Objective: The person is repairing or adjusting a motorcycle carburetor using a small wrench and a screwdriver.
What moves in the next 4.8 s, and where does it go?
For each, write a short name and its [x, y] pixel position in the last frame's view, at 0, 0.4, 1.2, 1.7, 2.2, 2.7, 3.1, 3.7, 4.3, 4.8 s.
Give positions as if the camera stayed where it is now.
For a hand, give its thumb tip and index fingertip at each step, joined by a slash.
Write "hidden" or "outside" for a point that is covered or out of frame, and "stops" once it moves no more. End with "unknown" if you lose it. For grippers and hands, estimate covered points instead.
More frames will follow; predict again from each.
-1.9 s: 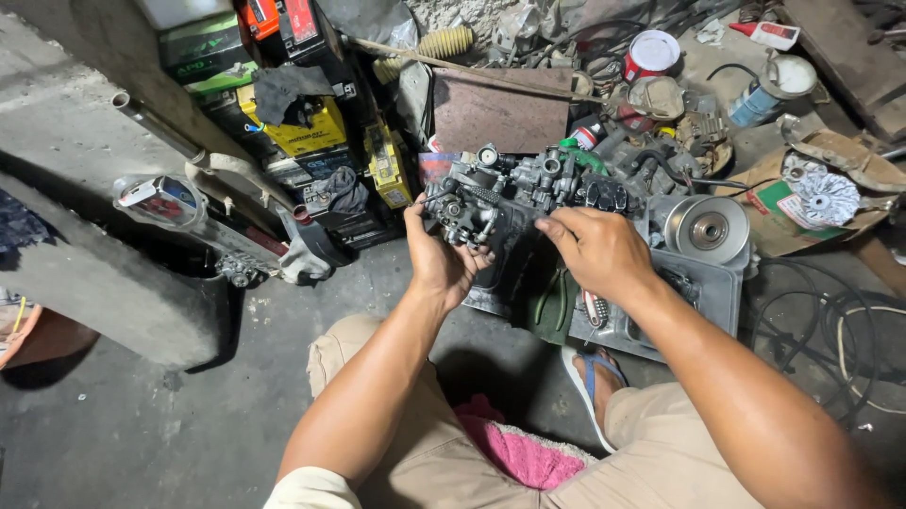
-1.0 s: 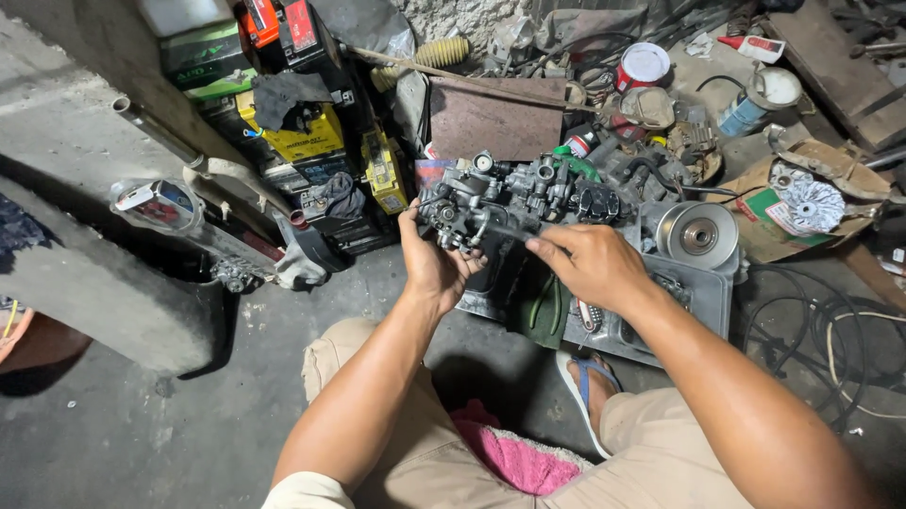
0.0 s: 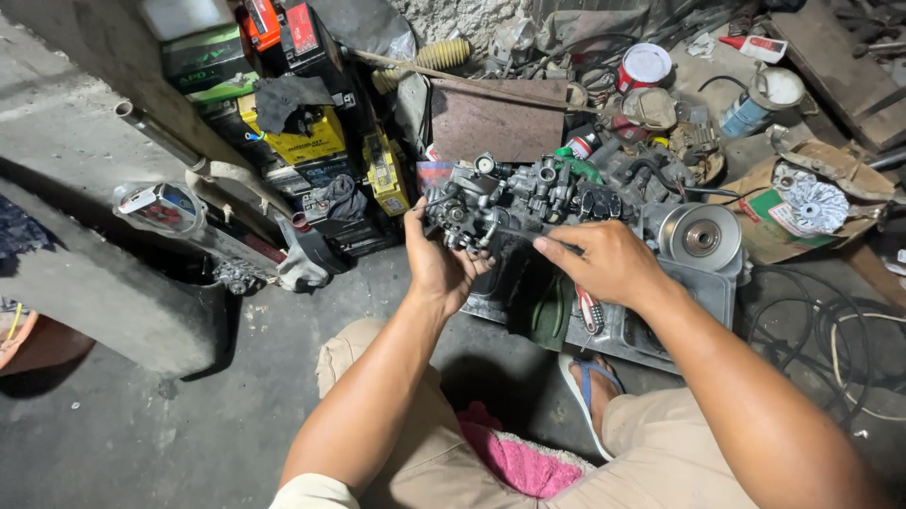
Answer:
small dark cleaning brush: [528, 236] [531, 232] [543, 240] [548, 234] [548, 235] [550, 231] [549, 230] [544, 238] [550, 225] [550, 226]
right hand: [546, 244]/[548, 246] [548, 243]/[551, 236] [562, 247]/[562, 247] [567, 237]/[565, 243] [566, 242]/[566, 242] [570, 238]/[567, 235] [564, 243]/[563, 234] [561, 251]/[558, 241] [565, 237]/[560, 234] [564, 238]/[561, 237]

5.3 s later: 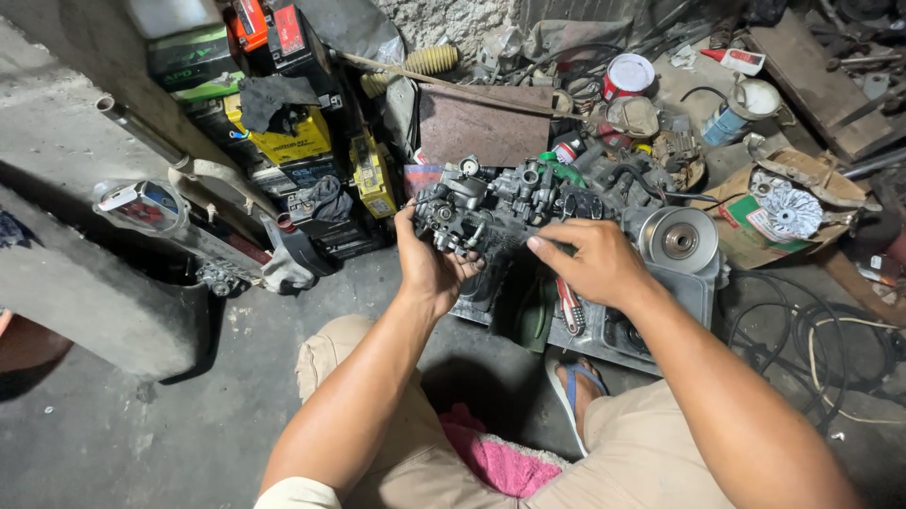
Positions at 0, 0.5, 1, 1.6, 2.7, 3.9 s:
gray metal carburetor: [452, 221] [450, 221] [437, 206] [442, 208] [466, 204] [474, 215]
small dark cleaning brush: [524, 235] [527, 222] [536, 223] [512, 274] [537, 202] [532, 204]
left hand: [407, 196]/[450, 216] [405, 198]/[455, 215] [393, 190]/[448, 208] [395, 194]/[451, 214] [470, 209]/[459, 215] [491, 223]/[450, 222]
right hand: [539, 246]/[537, 243] [543, 239]/[544, 231] [557, 235]/[557, 235] [528, 284]/[527, 280] [551, 207]/[563, 215] [548, 206]/[555, 219]

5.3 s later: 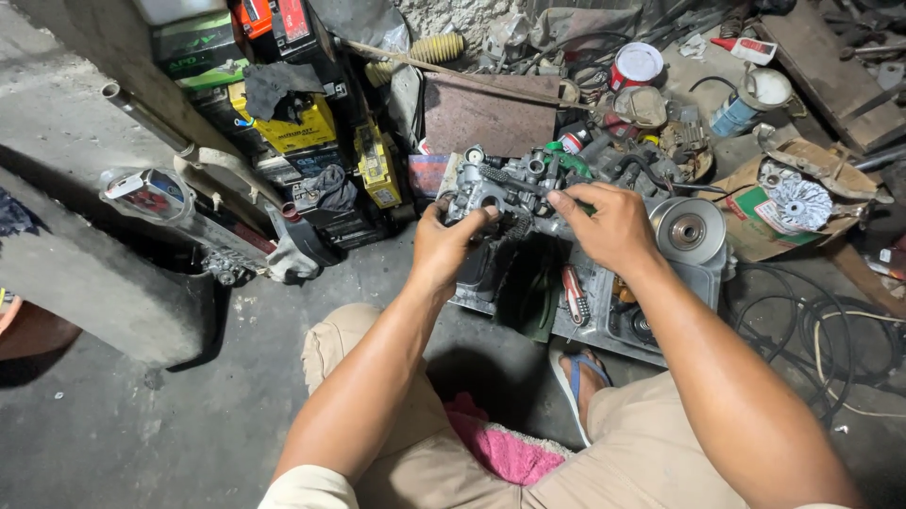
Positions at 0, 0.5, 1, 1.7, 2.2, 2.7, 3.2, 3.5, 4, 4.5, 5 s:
gray metal carburetor: [486, 199] [484, 196] [481, 194] [487, 200] [475, 194] [484, 200] [482, 198] [485, 201] [483, 197] [482, 198] [467, 186]
left hand: [501, 208]/[454, 205] [496, 203]/[451, 207] [486, 196]/[465, 203] [503, 209]/[464, 211] [483, 194]/[456, 204] [504, 209]/[475, 212] [502, 206]/[468, 211] [507, 210]/[468, 212] [490, 203]/[456, 209] [487, 204]/[465, 210] [469, 188]/[459, 199]
right hand: [555, 195]/[561, 204] [556, 198]/[564, 206] [563, 195]/[573, 201] [559, 199]/[566, 206] [569, 195]/[577, 203] [557, 197]/[563, 205] [559, 197]/[564, 205] [559, 197]/[564, 207] [564, 195]/[568, 205] [560, 198]/[566, 208] [572, 191]/[578, 205]

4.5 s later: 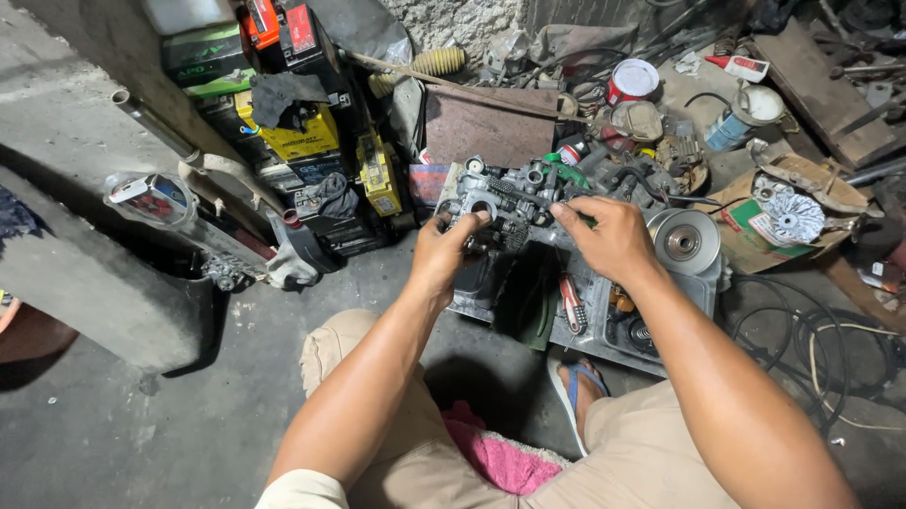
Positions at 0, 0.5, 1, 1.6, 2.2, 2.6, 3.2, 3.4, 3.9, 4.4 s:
gray metal carburetor: [483, 206] [469, 195] [468, 196] [469, 194] [468, 194] [466, 194] [473, 196] [471, 196] [455, 191] [462, 187]
small dark cleaning brush: [544, 202] [554, 195] [537, 229] [521, 256] [525, 241] [543, 231] [545, 197] [536, 200] stops
left hand: [489, 212]/[467, 219] [471, 196]/[460, 208] [471, 197]/[456, 208] [469, 196]/[458, 206] [467, 192]/[461, 205] [464, 193]/[458, 207] [480, 196]/[443, 206] [491, 205]/[433, 201] [489, 217]/[423, 175] [490, 228]/[431, 170]
right hand: [560, 207]/[565, 217] [572, 201]/[577, 214] [553, 247]/[554, 240] [535, 272]/[541, 272] [543, 251]/[546, 250] [562, 242]/[561, 237] [559, 202]/[577, 208] [550, 205]/[568, 211] [546, 209]/[561, 217] [546, 211]/[554, 221]

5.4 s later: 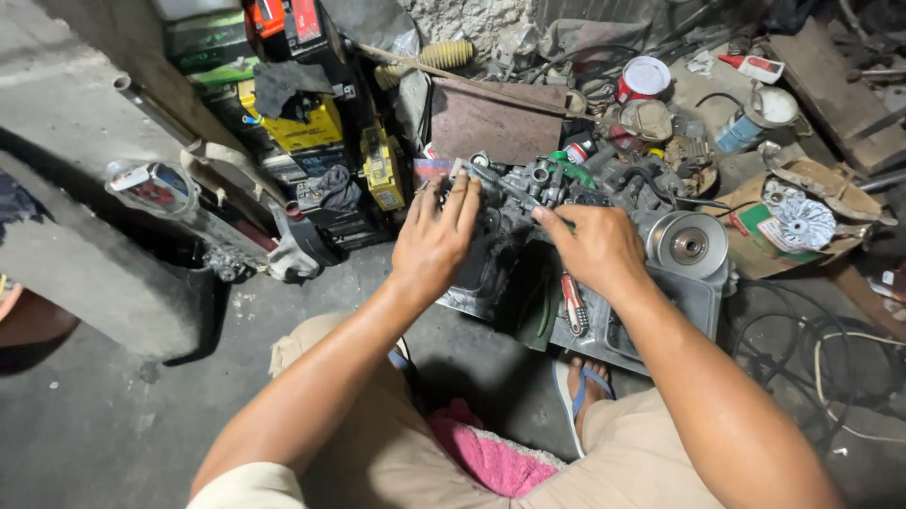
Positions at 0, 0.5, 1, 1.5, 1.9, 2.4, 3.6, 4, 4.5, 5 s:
gray metal carburetor: [464, 191] [462, 182] [474, 174] [458, 172] [456, 182] [459, 191] [464, 188] [452, 185] [472, 193] [469, 192]
left hand: [463, 215]/[477, 178] [452, 210]/[475, 182] [463, 214]/[463, 161] [470, 207]/[420, 149] [489, 217]/[424, 161] [485, 210]/[431, 183] [455, 192]/[435, 197] [444, 188]/[434, 195] [462, 198]/[440, 202] [459, 197]/[437, 203]
right hand: [547, 214]/[557, 228] [542, 216]/[551, 220] [545, 212]/[551, 217] [543, 211]/[549, 217] [542, 211]/[547, 215] [538, 208]/[539, 215] [556, 211]/[560, 219] stops

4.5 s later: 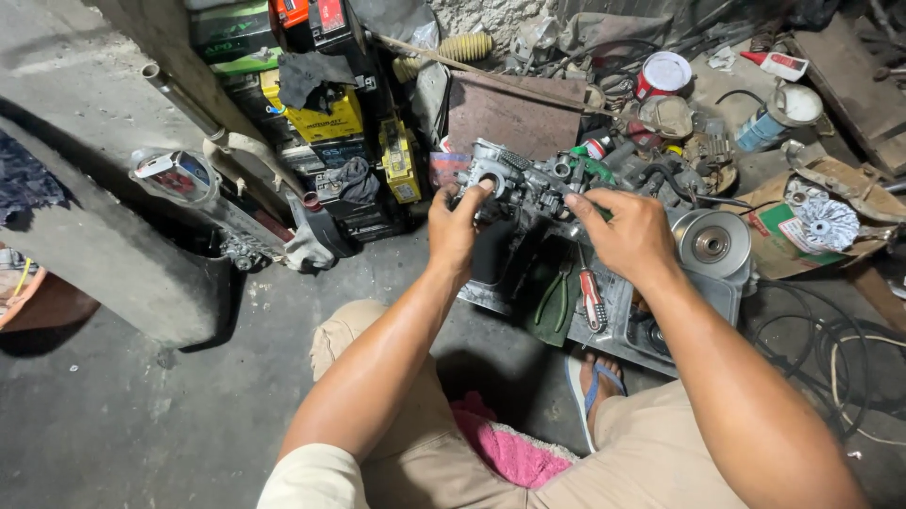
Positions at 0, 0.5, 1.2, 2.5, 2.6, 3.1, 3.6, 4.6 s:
gray metal carburetor: [495, 180] [493, 179] [471, 172] [482, 176] [487, 176] [495, 182] [482, 185] [507, 184]
small dark cleaning brush: [561, 189] [561, 189] [560, 209] [580, 176] [575, 178] [563, 185] [560, 186] [554, 188]
left hand: [487, 184]/[461, 189] [483, 183]/[459, 190] [465, 168]/[459, 182] [472, 172]/[463, 188] [474, 176]/[460, 191] [501, 187]/[464, 191] [513, 190]/[457, 178] [525, 224]/[480, 160]
right hand: [578, 201]/[585, 208] [579, 201]/[586, 209] [575, 218]/[581, 219] [592, 185]/[603, 201] [589, 186]/[603, 201] [578, 194]/[598, 215] [575, 195]/[592, 212] [570, 196]/[581, 213]

